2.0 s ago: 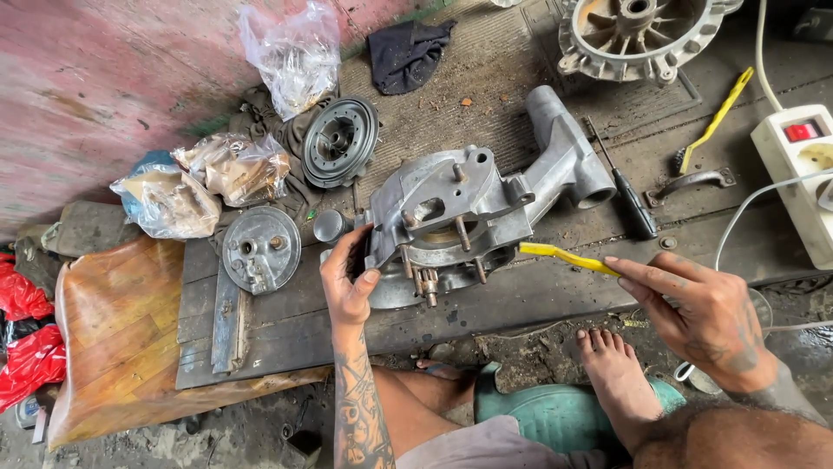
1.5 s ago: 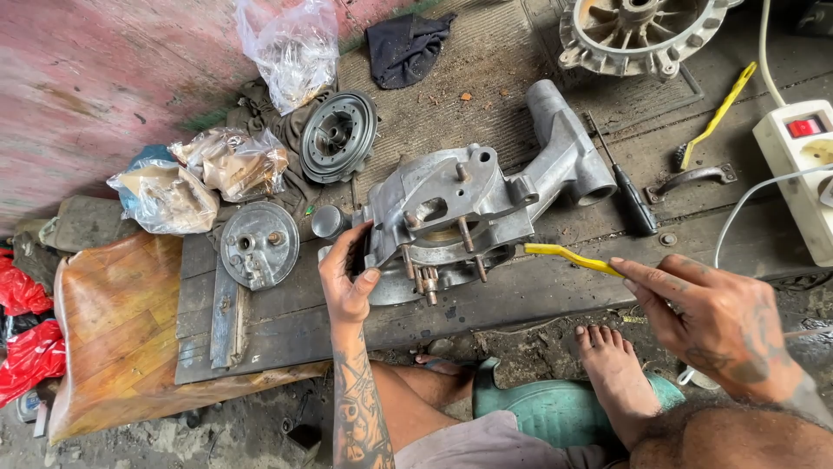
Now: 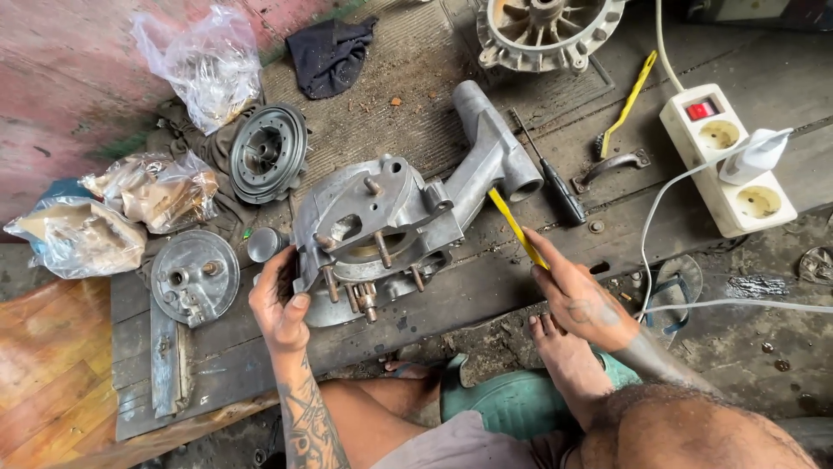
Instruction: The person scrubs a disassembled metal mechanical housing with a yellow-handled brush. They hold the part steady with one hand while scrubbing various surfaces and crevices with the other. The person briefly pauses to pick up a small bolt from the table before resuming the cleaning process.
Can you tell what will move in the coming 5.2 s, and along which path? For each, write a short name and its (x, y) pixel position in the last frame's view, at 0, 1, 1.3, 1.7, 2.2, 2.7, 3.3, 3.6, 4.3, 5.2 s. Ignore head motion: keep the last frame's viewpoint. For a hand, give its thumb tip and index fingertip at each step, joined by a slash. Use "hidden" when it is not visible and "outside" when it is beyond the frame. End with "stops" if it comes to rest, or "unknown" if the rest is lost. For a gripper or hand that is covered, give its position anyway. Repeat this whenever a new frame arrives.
yellow-handled brush: (518, 232) (482, 335) (495, 286) (470, 311) (462, 334) (397, 316) (383, 311) (386, 327) (420, 316) (429, 286)
left hand: (306, 297)/(301, 251) (303, 297)/(297, 250) (303, 294)/(298, 248) (303, 292)/(299, 247) (299, 290)/(299, 245) (296, 302)/(274, 257) (394, 411)/(374, 411) (395, 406)/(381, 413) (402, 400)/(389, 407) (387, 403)/(370, 405)
right hand: (542, 278)/(527, 238) (506, 323)/(509, 350) (504, 292)/(498, 303) (478, 306)/(470, 319) (480, 342)/(475, 345) (422, 330)/(407, 313) (404, 327)/(393, 311) (408, 333)/(393, 311) (435, 329)/(425, 316) (454, 298)/(437, 281)

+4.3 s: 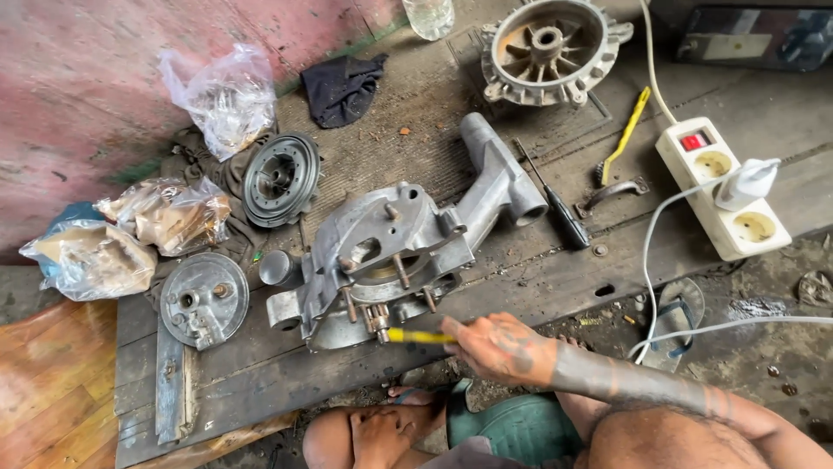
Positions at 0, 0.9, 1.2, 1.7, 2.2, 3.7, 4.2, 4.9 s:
yellow-handled brush: (436, 337) (444, 308) (461, 316) (490, 303) (529, 230) (429, 274) (437, 270) (469, 267)
left hand: (412, 426)/(399, 434) (397, 430)/(379, 432) (391, 425)/(371, 432) (411, 451)/(426, 464) (340, 331)/(289, 301) (311, 315)/(304, 301) stops
right hand: (451, 351)/(441, 337) (469, 319)/(452, 303) (483, 322)/(468, 308) (515, 307)/(507, 291) (554, 250)/(549, 228) (455, 286)/(443, 277) (471, 283)/(455, 276) (516, 271)/(508, 257)

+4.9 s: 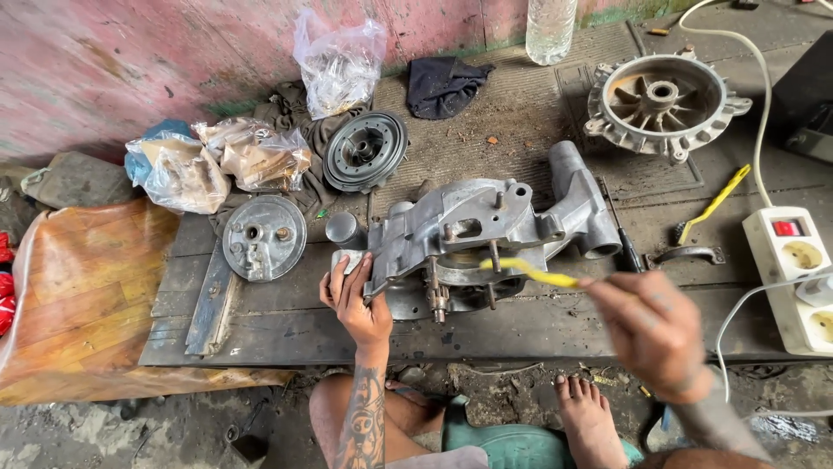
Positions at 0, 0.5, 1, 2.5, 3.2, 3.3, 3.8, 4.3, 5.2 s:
yellow-handled brush: (547, 276) (541, 265) (562, 278) (516, 281) (554, 294) (545, 293) (551, 307) (566, 320) (533, 341)
right hand: (592, 293)/(590, 278) (585, 284)/(576, 272) (604, 307)/(590, 278) (568, 306)/(539, 279) (602, 314)/(572, 291) (598, 311)/(573, 286) (595, 329)/(574, 300) (612, 335)/(596, 314) (532, 352)/(520, 348)

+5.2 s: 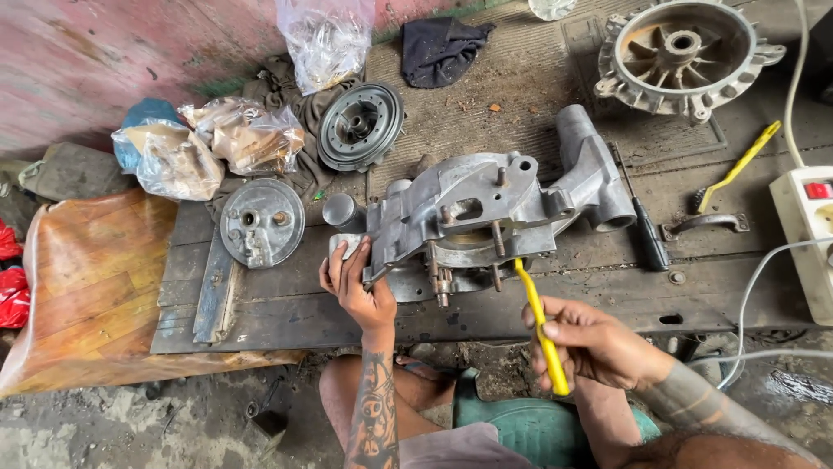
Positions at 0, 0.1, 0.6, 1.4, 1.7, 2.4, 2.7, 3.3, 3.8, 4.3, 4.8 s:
yellow-handled brush: (540, 323) (528, 319) (536, 312) (509, 319) (506, 337) (527, 332) (531, 336) (538, 317) (537, 324) (556, 310) (530, 321)
right hand: (539, 334)/(527, 330) (528, 324)/(517, 323) (529, 321)/(515, 329) (506, 332)/(504, 336) (507, 344)/(503, 347) (518, 347)/(527, 345) (517, 356)/(528, 353) (520, 338)/(535, 321) (517, 344)/(523, 318) (541, 317)/(537, 302) (535, 311)/(515, 309)

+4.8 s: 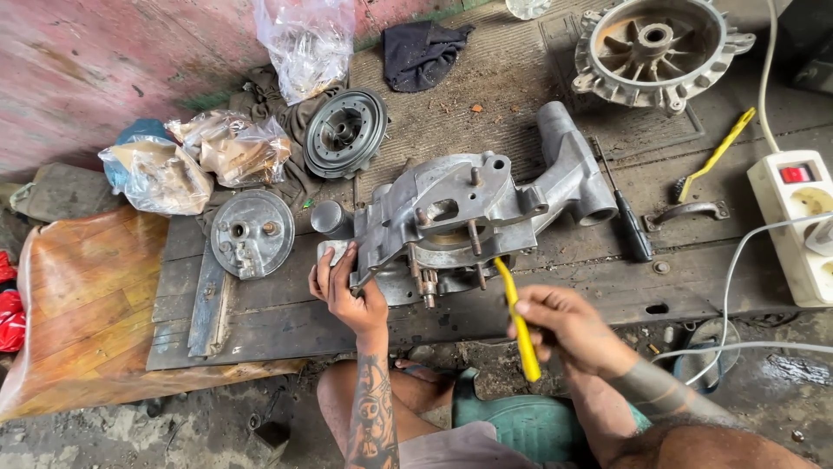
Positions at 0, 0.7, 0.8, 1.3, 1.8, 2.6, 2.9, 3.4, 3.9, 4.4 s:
yellow-handled brush: (518, 317) (536, 322) (526, 320) (511, 321) (512, 317) (516, 318) (534, 313) (546, 306) (520, 314) (532, 317)
right hand: (523, 306)/(503, 305) (531, 328)/(538, 341) (520, 320)/(526, 332) (502, 316)/(493, 323) (503, 309)/(491, 316) (509, 289)/(489, 299) (526, 294)/(491, 286) (537, 282)/(527, 293) (522, 287)/(508, 305) (525, 305)/(507, 292)

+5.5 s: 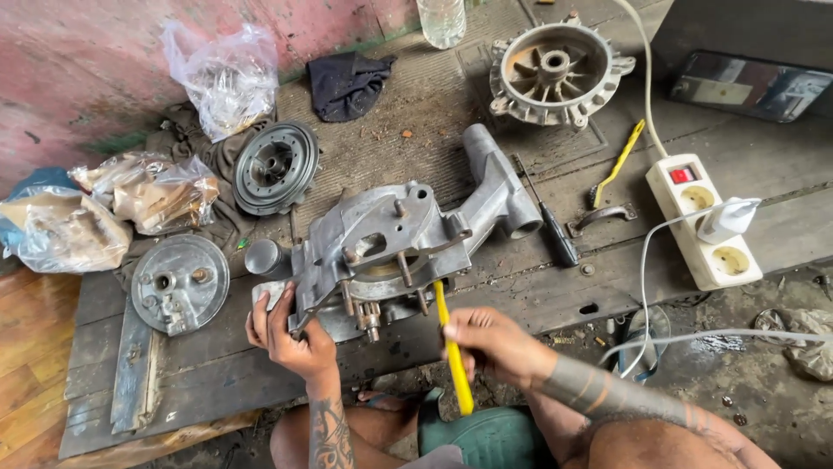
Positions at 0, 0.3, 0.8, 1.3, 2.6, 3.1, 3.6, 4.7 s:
yellow-handled brush: (450, 344) (457, 350) (469, 351) (475, 347) (454, 341) (448, 338) (446, 350) (474, 332)
right hand: (447, 325)/(450, 341) (453, 334)/(454, 348) (453, 335)/(463, 347) (456, 338)/(469, 339) (438, 335)/(469, 326) (446, 332)/(452, 329) (443, 348)/(444, 365) (462, 325)/(467, 349)

